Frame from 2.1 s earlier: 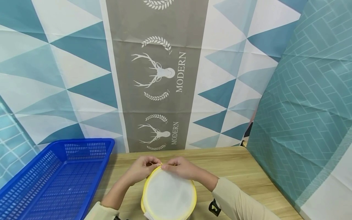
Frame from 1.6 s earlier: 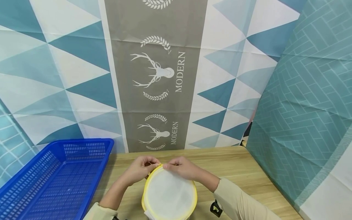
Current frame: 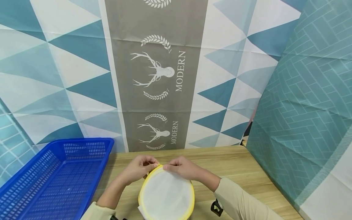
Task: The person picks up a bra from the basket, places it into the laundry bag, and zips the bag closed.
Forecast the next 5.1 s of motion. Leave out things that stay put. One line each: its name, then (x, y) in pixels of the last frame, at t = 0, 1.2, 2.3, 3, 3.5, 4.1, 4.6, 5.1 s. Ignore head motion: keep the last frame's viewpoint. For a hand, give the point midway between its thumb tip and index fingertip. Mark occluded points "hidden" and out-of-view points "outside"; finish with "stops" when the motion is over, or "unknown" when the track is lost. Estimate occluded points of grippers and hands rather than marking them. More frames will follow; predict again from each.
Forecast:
right hand: (161, 173) (161, 166) (162, 167) (160, 168) (162, 168) stops

